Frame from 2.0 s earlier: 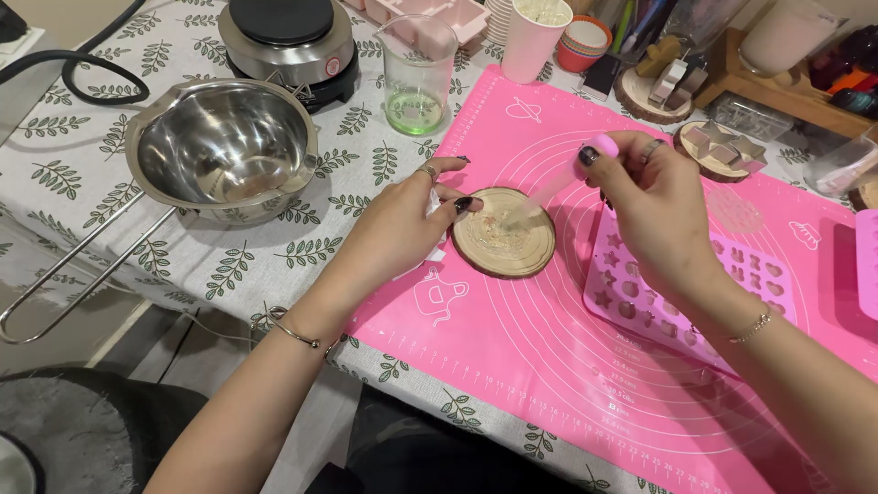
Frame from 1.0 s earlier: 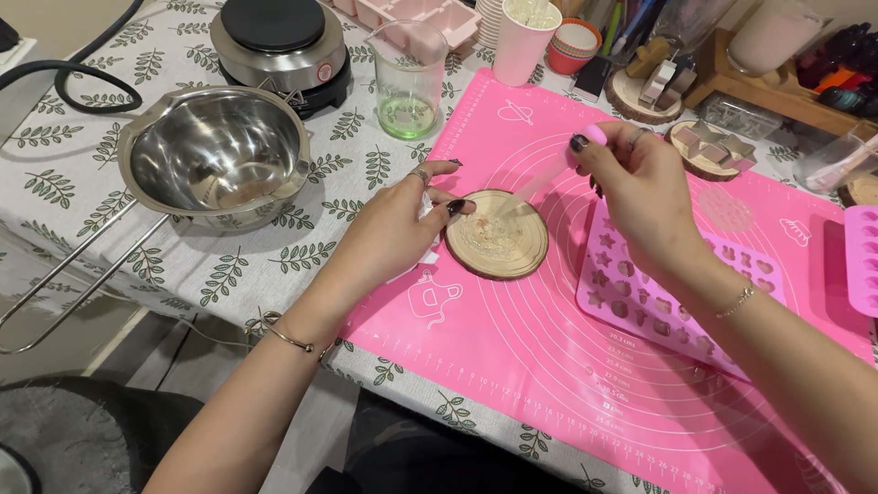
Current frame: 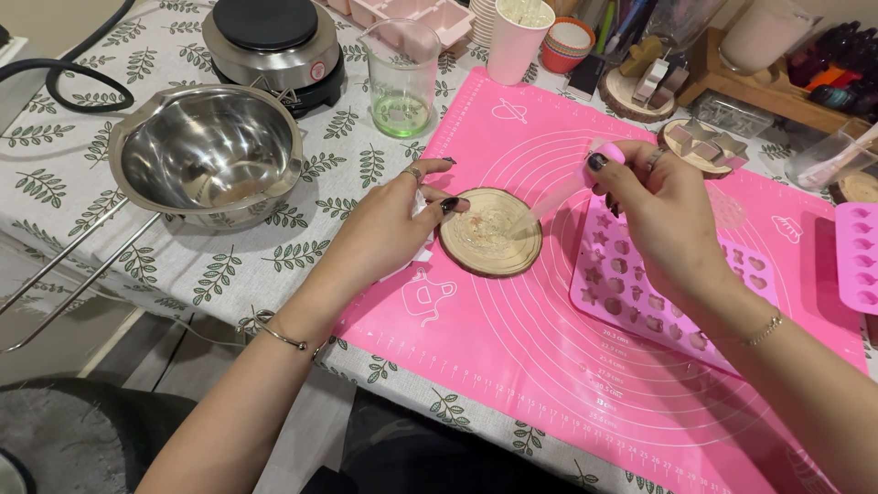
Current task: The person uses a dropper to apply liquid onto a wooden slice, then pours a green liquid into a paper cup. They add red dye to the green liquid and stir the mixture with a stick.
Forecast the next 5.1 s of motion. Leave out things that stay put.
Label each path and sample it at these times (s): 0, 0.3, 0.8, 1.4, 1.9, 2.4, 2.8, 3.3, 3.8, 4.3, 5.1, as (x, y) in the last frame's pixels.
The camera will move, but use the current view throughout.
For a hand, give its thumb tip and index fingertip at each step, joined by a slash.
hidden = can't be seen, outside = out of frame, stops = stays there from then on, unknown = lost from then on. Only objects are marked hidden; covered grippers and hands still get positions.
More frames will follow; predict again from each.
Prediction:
clear dropper with pink bulb: (567, 188) (559, 193) (545, 191) (565, 186) (550, 181) (552, 167) (558, 167) (540, 183) (534, 179) (534, 179) (565, 179)
right hand: (599, 162)/(590, 165) (591, 171)/(580, 169) (573, 168)/(563, 169) (599, 156)/(588, 161) (579, 153)/(571, 158) (578, 139)/(574, 147) (589, 138)/(581, 143) (570, 154)/(561, 161) (561, 151)/(554, 156) (562, 149)/(554, 157) (599, 154)/(588, 157)

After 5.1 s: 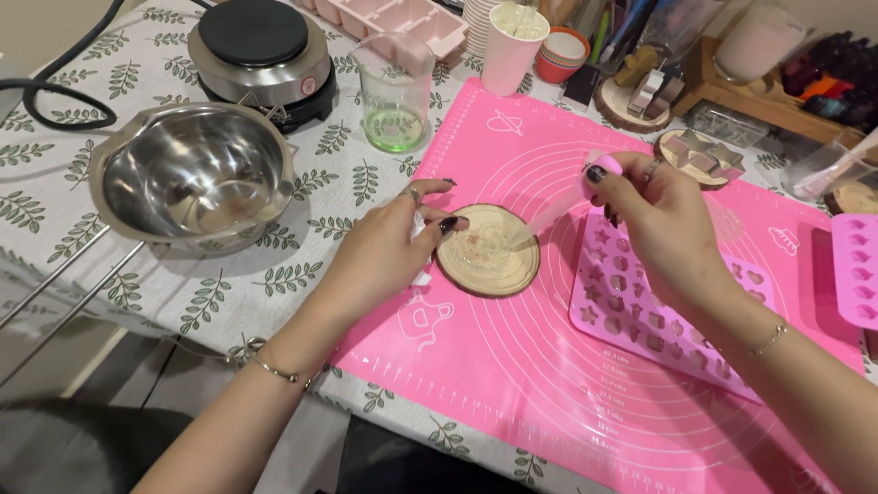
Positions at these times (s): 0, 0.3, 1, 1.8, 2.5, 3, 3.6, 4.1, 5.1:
clear dropper with pink bulb: (565, 200) (569, 190) (560, 199) (570, 196) (556, 182) (546, 187) (554, 177) (529, 185) (528, 181)
crumpled white tissue: (417, 252) (417, 243) (416, 234) stops
right hand: (600, 177)/(589, 178) (603, 168)/(593, 175) (587, 180)/(578, 177) (600, 175)/(590, 175) (586, 160)/(576, 164) (578, 164)/(568, 158) (582, 156)/(573, 154) (559, 164)/(550, 159) (558, 160)/(549, 152)

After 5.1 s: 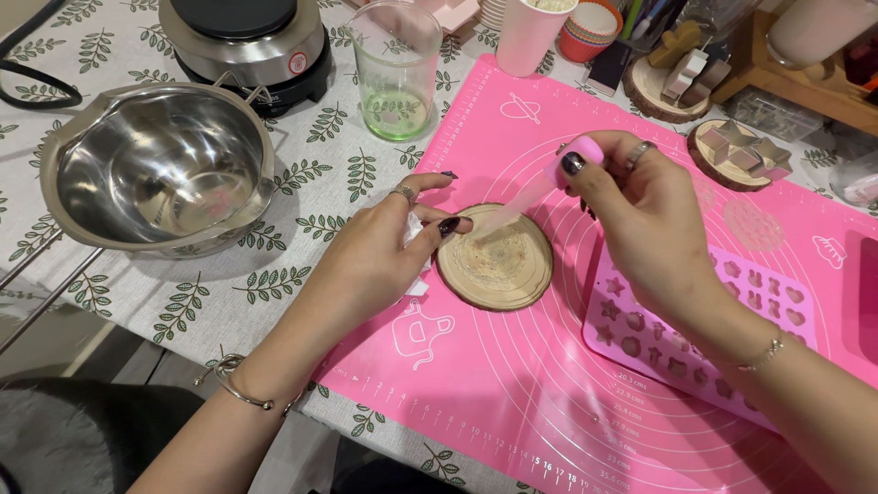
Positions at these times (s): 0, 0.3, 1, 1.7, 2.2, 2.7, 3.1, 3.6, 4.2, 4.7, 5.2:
clear dropper with pink bulb: (540, 188) (532, 197) (545, 219) (581, 214) (581, 201) (578, 200) (576, 195) (580, 196) (573, 225) (560, 230) (583, 215)
right hand: (578, 166)/(567, 155) (572, 173)/(560, 163) (581, 195)/(571, 195) (616, 193)/(603, 189) (618, 178)/(607, 174) (615, 175)/(603, 175) (610, 169)/(600, 170) (619, 172)/(608, 168) (609, 204)/(597, 199) (596, 205)/(585, 198) (630, 187)/(615, 194)

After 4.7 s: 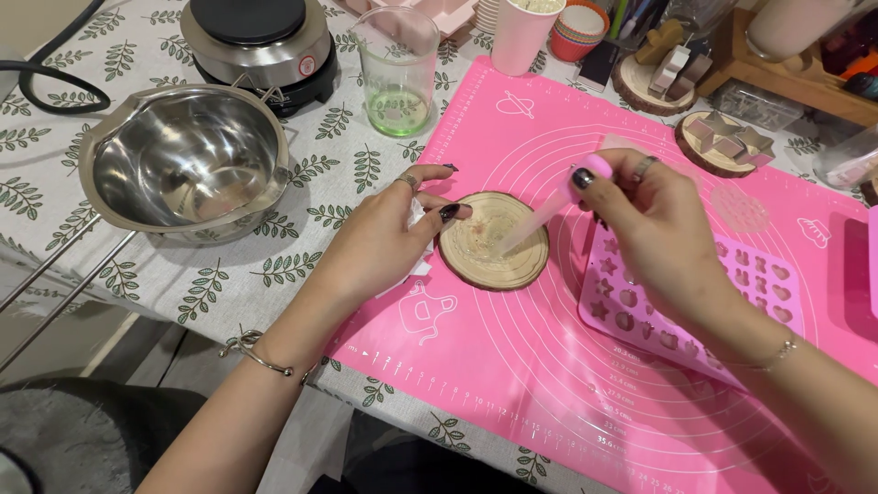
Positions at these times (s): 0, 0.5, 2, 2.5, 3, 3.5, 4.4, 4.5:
clear dropper with pink bulb: (554, 206) (576, 194) (555, 189) (583, 195) (719, 293) outside outside outside
crumpled white tissue: (417, 226) (417, 231) (412, 228) (413, 218) (576, 285) outside (648, 392) (692, 435)
left hand: (439, 214)/(448, 174) (439, 215)/(447, 172) (438, 214)/(444, 169) (413, 167)/(408, 159) (549, 246)/(573, 232) (758, 489)/(779, 452) (625, 399)/(620, 322) (667, 425)/(670, 348)
right hand: (586, 180)/(576, 176) (617, 165)/(605, 174) (593, 168)/(591, 161) (630, 182)/(612, 181) (798, 326)/(770, 294) outside outside outside

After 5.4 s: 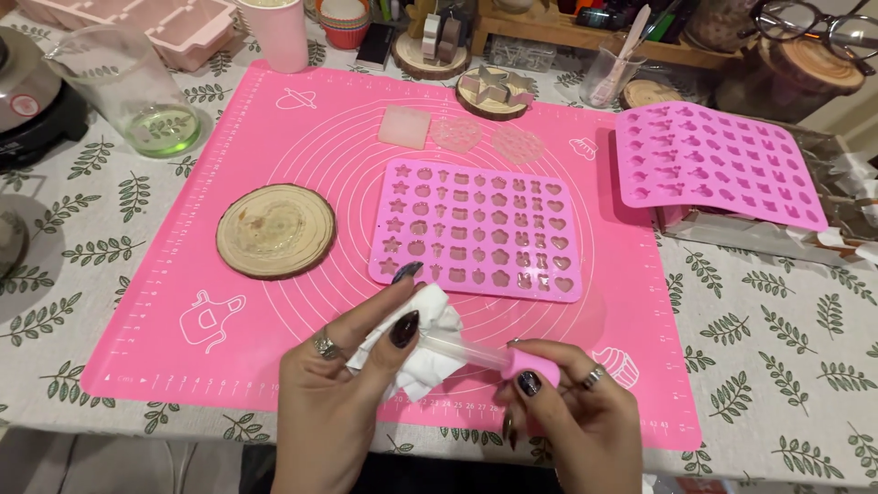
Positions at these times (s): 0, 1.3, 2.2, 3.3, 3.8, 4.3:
clear dropper with pink bulb: (488, 358) (477, 354) (503, 342) (533, 322) (561, 284) (514, 179)
crumpled white tissue: (417, 343) (390, 329) (355, 297) (295, 307) (176, 301) (181, 298)
left hand: (409, 333)/(407, 288) (380, 319)/(396, 296) (324, 298)/(354, 275) (271, 304)/(277, 269) (155, 266)/(174, 256) (164, 262)/(191, 254)
right hand: (529, 377)/(517, 351) (512, 388)/(511, 345) (543, 389)/(552, 342) (576, 363)/(579, 315) (610, 309)/(607, 259) (573, 166)/(563, 182)

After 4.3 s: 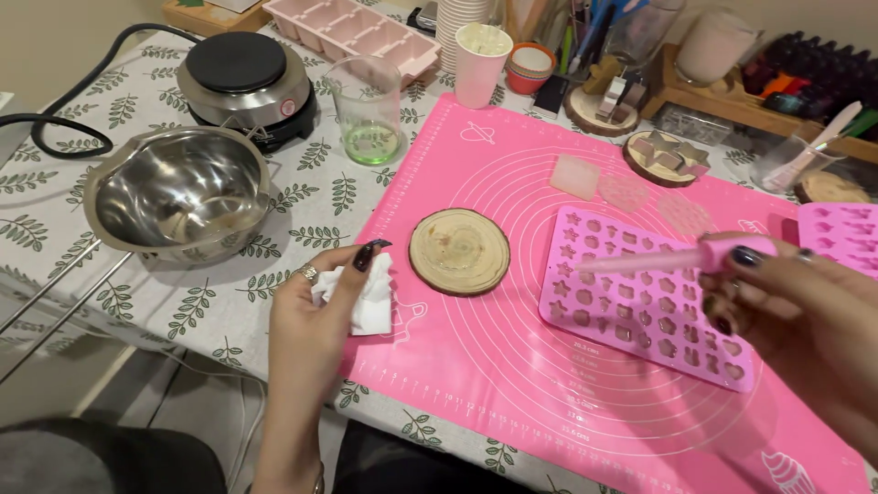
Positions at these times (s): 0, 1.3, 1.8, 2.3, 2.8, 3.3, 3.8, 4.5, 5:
clear dropper with pink bulb: (679, 258) hidden (761, 250) (726, 222) (668, 178) hidden hidden (497, 216) (512, 209)
crumpled white tissue: (364, 295) (343, 300) (362, 288) stops
left hand: (364, 261)/(375, 257) (385, 280)/(382, 282) (424, 305)/(364, 190) (421, 299)/(359, 187) (427, 308)/(354, 183) (425, 304)/(347, 181) (427, 305)/(349, 186) (427, 306)/(350, 187) (426, 308)/(356, 182)

